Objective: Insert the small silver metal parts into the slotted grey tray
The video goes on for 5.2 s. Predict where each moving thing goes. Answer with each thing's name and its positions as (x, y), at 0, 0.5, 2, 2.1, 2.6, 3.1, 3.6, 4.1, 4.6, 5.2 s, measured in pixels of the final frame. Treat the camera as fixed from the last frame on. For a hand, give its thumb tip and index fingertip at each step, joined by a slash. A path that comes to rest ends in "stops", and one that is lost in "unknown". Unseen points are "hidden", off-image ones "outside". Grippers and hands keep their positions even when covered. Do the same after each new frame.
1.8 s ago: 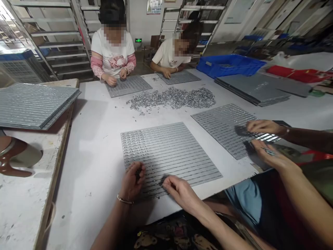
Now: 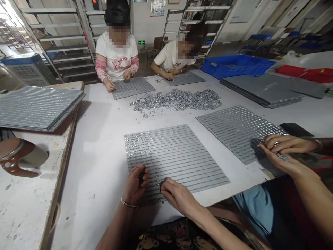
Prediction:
handful of small silver metal parts: (142, 176) (141, 176) hidden hidden (146, 137) (127, 129) (129, 129) (132, 131) (135, 132) (140, 134)
left hand: (145, 166)/(143, 168) (145, 166)/(143, 168) (149, 146)/(155, 152) (150, 141)/(158, 146) (147, 132)/(145, 131) (122, 125)/(122, 123) (129, 124)/(128, 122) (134, 127)/(131, 125) (138, 126)/(136, 126) (143, 129)/(142, 130)
right hand: (164, 189)/(164, 194) (164, 190)/(163, 196) (152, 156)/(152, 161) (153, 152)/(152, 155) (156, 128)/(155, 128) (153, 134)/(155, 133) (152, 132)/(152, 133) (148, 132)/(146, 135) (148, 133)/(147, 131) (147, 129)/(148, 133)

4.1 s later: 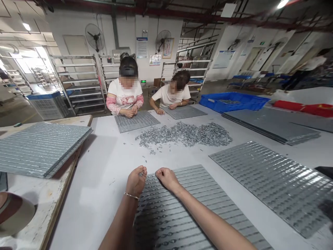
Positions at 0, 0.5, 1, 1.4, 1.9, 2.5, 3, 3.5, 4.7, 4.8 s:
handful of small silver metal parts: (141, 174) (144, 175) (150, 179) (145, 176) (153, 177) (150, 176) (146, 177) (152, 180) hidden hidden
left hand: (143, 169)/(140, 165) (147, 168)/(145, 168) (153, 172)/(152, 173) (147, 168)/(147, 169) (157, 177)/(155, 174) (158, 175)/(155, 176) (149, 167)/(146, 171) (157, 173)/(154, 176) (152, 171)/(150, 172) (153, 171)/(150, 171)
right hand: (158, 174)/(156, 177) (158, 175)/(157, 173) (158, 172)/(159, 176) (160, 176)/(160, 181) (158, 173)/(157, 173) (157, 174)/(158, 178) (162, 182)/(162, 185) (159, 173)/(159, 175) (164, 184)/(163, 187) (164, 184)/(164, 187)

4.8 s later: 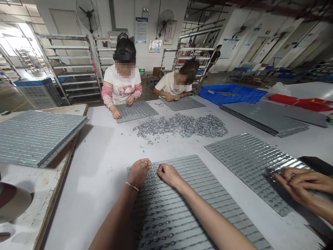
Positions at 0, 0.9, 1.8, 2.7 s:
left hand: (150, 161)/(147, 161) (154, 160)/(151, 165) (151, 159)/(150, 164) (160, 167)/(156, 171)

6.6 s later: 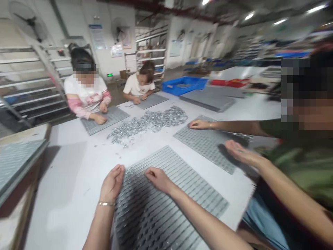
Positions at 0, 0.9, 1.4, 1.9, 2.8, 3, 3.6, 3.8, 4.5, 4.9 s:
handful of small silver metal parts: hidden (122, 180) (132, 185) (127, 179) (130, 179) (130, 178) (120, 179) (121, 180) (127, 179) (128, 176)
left hand: (121, 171)/(117, 165) (125, 167)/(123, 172) (140, 178)/(137, 181) (129, 171)/(126, 172) (123, 169)/(131, 168) (125, 170)/(131, 169) (118, 172)/(118, 173) (120, 172)/(120, 173) (121, 171)/(125, 171) (127, 168)/(133, 168)
right hand: (147, 176)/(144, 178) (143, 185)/(142, 185) (137, 176)/(140, 179) (145, 190)/(146, 194) (136, 178)/(135, 181) (134, 181)/(134, 185) (146, 190)/(147, 196) (146, 190)/(147, 195) (143, 184)/(145, 189) (130, 186)/(127, 186)

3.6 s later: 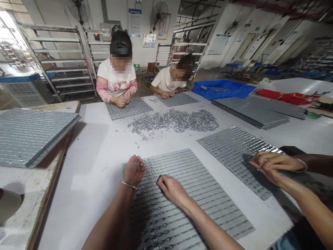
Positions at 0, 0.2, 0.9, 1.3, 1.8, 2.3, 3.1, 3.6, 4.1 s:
handful of small silver metal parts: (138, 164) (139, 164) (144, 165) (146, 163) (145, 162) (144, 161) hidden hidden hidden
left hand: (136, 156)/(137, 157) (138, 157)/(139, 158) (139, 156)/(144, 158) (147, 155)/(151, 158) unknown
right hand: (159, 181)/(159, 187) (159, 182)/(159, 186) (159, 175)/(160, 180) (147, 172)/(144, 171) unknown

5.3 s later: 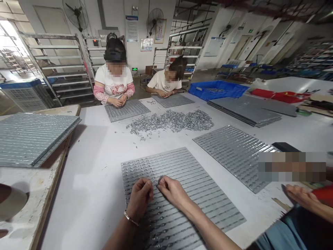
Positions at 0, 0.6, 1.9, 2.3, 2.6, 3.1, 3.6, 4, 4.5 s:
handful of small silver metal parts: hidden hidden (154, 192) (155, 194) (150, 191) (144, 190) (144, 188) (147, 190) (152, 189)
left hand: (151, 180)/(149, 187) (150, 179)/(150, 183) (149, 177)/(159, 182) (159, 188)/(157, 194) (152, 181)/(152, 181) (146, 176)/(143, 183) (144, 176)/(145, 179) (144, 174)/(150, 179) (140, 173)/(154, 178)
right hand: (159, 185)/(161, 188) (163, 183)/(166, 191) (160, 189)/(159, 195) (160, 187)/(161, 189) (167, 178)/(167, 181) (162, 197)/(164, 202) (162, 190)/(165, 193) (160, 191)/(163, 193) (159, 187)/(154, 187)

